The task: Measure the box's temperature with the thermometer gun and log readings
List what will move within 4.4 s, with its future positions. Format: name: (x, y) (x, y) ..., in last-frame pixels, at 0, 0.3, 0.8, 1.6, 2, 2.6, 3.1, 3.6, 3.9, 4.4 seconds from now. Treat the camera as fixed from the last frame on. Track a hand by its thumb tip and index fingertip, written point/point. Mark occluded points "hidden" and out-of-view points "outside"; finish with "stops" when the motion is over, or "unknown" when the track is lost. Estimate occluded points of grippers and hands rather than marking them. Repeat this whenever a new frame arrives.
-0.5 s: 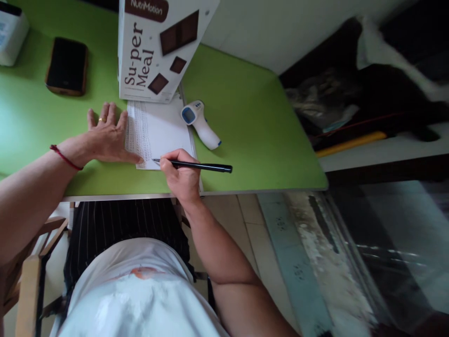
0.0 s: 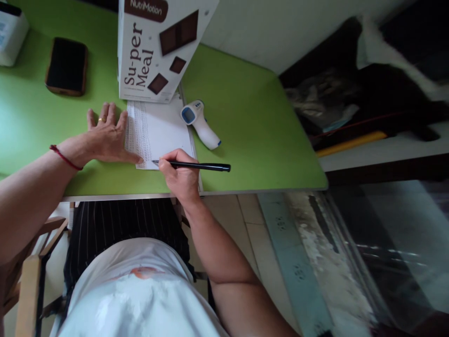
right hand: (159, 159)/(162, 165) (161, 158)/(162, 164) (159, 158)/(160, 163) (159, 160)/(159, 163) (159, 159)/(158, 164) (158, 160)/(159, 163) (157, 160)/(159, 164) (158, 160)/(159, 164) (159, 160)/(160, 164) (170, 154)/(167, 153)

